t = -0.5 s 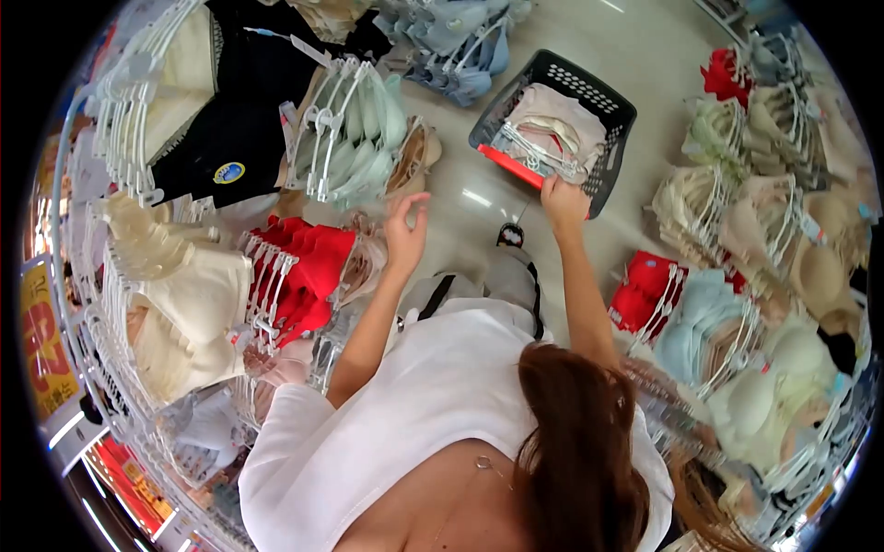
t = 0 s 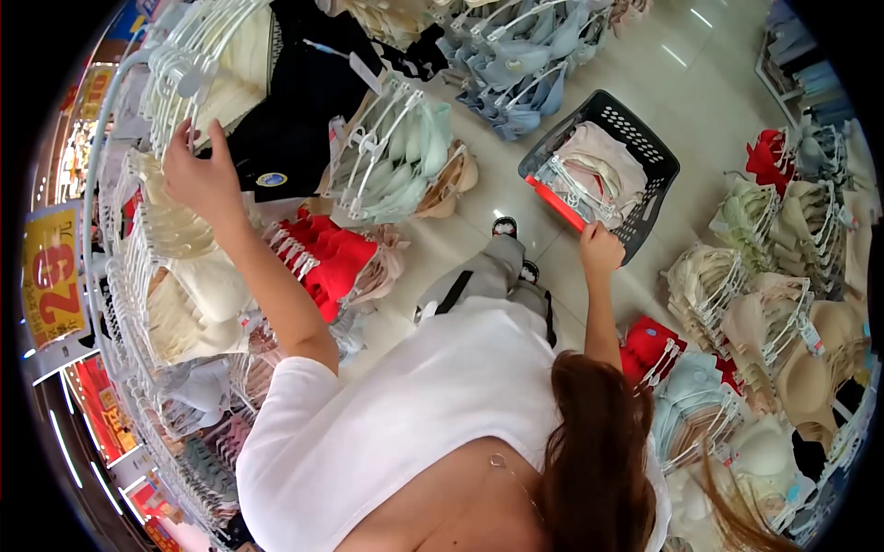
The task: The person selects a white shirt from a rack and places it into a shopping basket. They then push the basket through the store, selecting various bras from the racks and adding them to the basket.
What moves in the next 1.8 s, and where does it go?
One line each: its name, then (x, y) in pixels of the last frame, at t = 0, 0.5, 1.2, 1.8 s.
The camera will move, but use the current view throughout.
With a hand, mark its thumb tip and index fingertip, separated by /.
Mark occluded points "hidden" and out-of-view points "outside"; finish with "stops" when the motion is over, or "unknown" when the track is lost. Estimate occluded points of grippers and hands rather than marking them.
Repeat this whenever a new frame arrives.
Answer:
black bra on white hanger: hidden (389, 116) (539, 108) (629, 87)
pale green bra on white hanger: (387, 190) (387, 190) (387, 190) (575, 196)
left hand: (213, 119)/(189, 123) (326, 122)/(314, 115) (382, 159)/(377, 158) (565, 133)/(571, 122)
right hand: (594, 222)/(596, 234) (582, 133)/(603, 95) (590, 103)/(585, 94) (661, 95)/(659, 91)

